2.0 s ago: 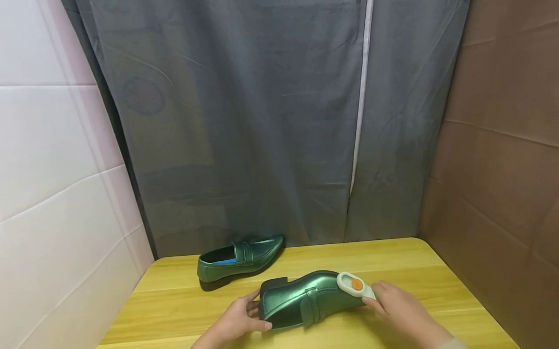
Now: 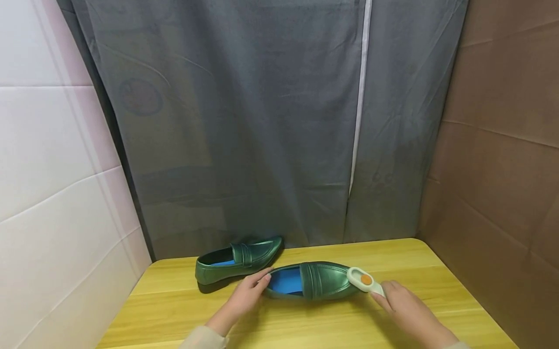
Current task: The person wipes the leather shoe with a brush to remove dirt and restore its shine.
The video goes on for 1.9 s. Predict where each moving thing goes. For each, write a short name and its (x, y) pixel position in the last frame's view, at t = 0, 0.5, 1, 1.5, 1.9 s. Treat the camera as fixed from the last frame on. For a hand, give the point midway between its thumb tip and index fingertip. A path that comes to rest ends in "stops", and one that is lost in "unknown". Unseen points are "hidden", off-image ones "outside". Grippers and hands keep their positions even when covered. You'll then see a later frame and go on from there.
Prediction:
pale shoe brush with orange button: (366, 282) (362, 282) (359, 284) (356, 285) (351, 289)
right hand: (361, 293) (359, 294) (355, 294) (353, 296) (349, 299)

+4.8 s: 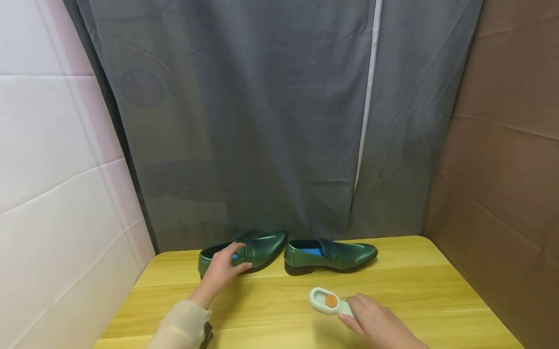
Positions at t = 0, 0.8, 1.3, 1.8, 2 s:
green leather loafer: (245, 255) (245, 255) (243, 257) (240, 263) (237, 267)
pale shoe brush with orange button: (332, 303) (325, 302) (320, 300) stops
left hand: (237, 253) (206, 257) (201, 261) (196, 266) (192, 269)
right hand: (329, 313) (321, 311) stops

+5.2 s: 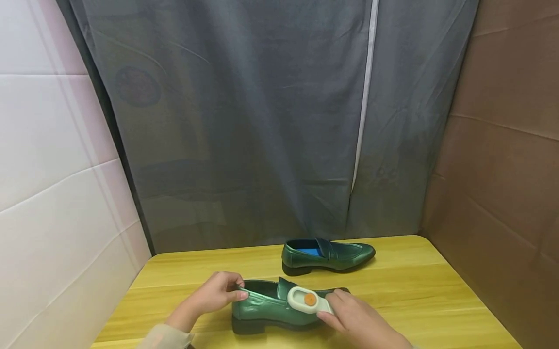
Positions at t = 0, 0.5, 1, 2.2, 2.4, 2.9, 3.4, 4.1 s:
green leather loafer: (284, 306) (296, 308) (303, 308) (306, 299) stops
pale shoe brush with orange button: (310, 302) (309, 299) (304, 296) (287, 286) (284, 284) (278, 285) (283, 283) (306, 283)
left hand: (234, 293) (248, 290) (259, 287) (260, 276) (259, 276) (259, 277) (258, 274) (258, 272)
right hand: (308, 308) (308, 307) (303, 303) (286, 292) (283, 291) (279, 289) (283, 288) (305, 292)

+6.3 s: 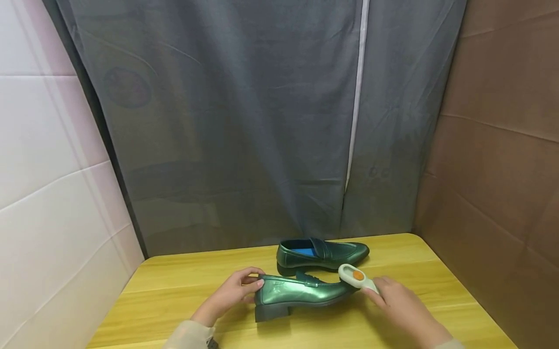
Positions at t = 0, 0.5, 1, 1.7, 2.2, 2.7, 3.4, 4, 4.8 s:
pale shoe brush with orange button: (358, 278) (371, 275) (376, 275) (373, 279) (363, 284) (347, 291) (324, 298) (304, 302) (281, 306)
right hand: (353, 289) (363, 286) (368, 288) (367, 290) (358, 295) (343, 300) (322, 306) (305, 308) (282, 311)

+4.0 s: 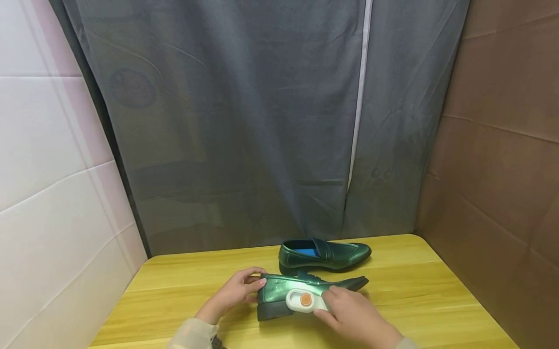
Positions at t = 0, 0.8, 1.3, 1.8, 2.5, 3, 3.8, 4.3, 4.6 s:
pale shoe brush with orange button: (307, 302) (283, 305) (273, 307) (271, 305) (275, 293) (284, 289) (312, 287) (326, 287) (334, 287)
right hand: (307, 308) (284, 310) (273, 311) (272, 308) (275, 299) (285, 295) (309, 295) (323, 298) (330, 298)

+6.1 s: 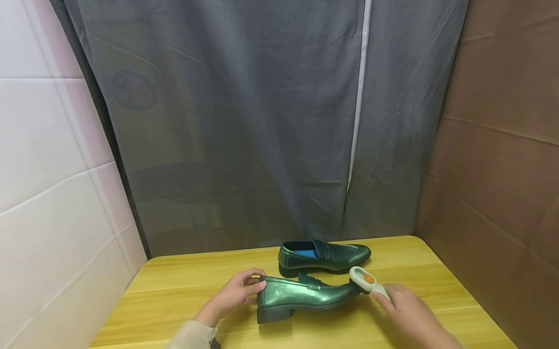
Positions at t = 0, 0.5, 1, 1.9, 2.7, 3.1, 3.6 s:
green leather loafer: (306, 296) (306, 295) (306, 296) (309, 304) (310, 301) (310, 303) (311, 307)
pale shoe brush with orange button: (369, 282) (377, 281) (380, 280) (381, 284) (374, 288) (372, 290) (363, 296)
left hand: (256, 278) (256, 279) (256, 279) (257, 288) (256, 289) (257, 296) (259, 294)
right hand: (362, 294) (368, 293) (371, 293) (374, 297) (368, 300) (366, 302) (358, 308)

